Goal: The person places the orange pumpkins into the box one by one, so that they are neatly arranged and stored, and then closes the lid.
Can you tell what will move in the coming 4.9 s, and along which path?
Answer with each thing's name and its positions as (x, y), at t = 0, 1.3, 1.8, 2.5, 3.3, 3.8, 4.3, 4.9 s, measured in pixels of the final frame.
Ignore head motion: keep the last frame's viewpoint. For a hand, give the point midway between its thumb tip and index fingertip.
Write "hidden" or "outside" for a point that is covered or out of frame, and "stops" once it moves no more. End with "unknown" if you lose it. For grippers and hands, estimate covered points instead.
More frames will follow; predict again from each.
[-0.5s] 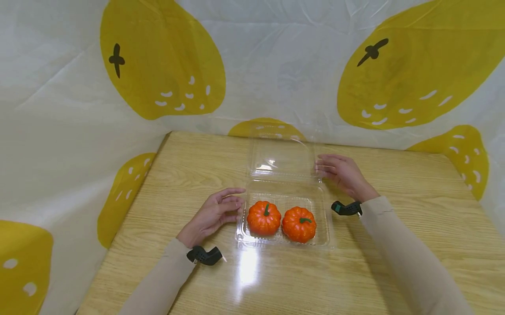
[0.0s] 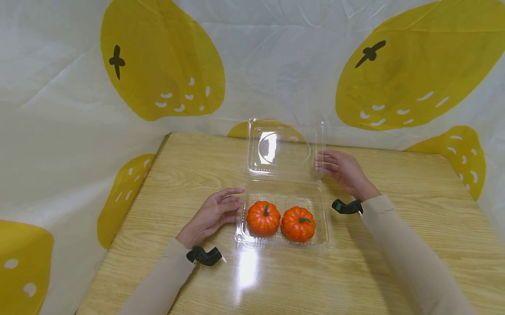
clear plastic clamshell box: (284, 184) (285, 183) (285, 187) (286, 194) (287, 202) (286, 206) stops
right hand: (327, 152) (334, 143) (337, 144) (343, 153) (344, 168) (338, 177) (335, 186) (334, 195)

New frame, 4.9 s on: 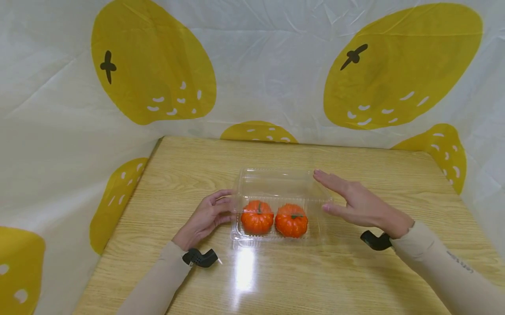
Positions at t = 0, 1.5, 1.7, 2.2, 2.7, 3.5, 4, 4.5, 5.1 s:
left hand: (240, 199) (239, 196) (238, 194) (235, 197) (238, 225) (239, 234) stops
right hand: (323, 192) (318, 206) (317, 206) (316, 208) (317, 209) (333, 204) (329, 227) (320, 240) (322, 236)

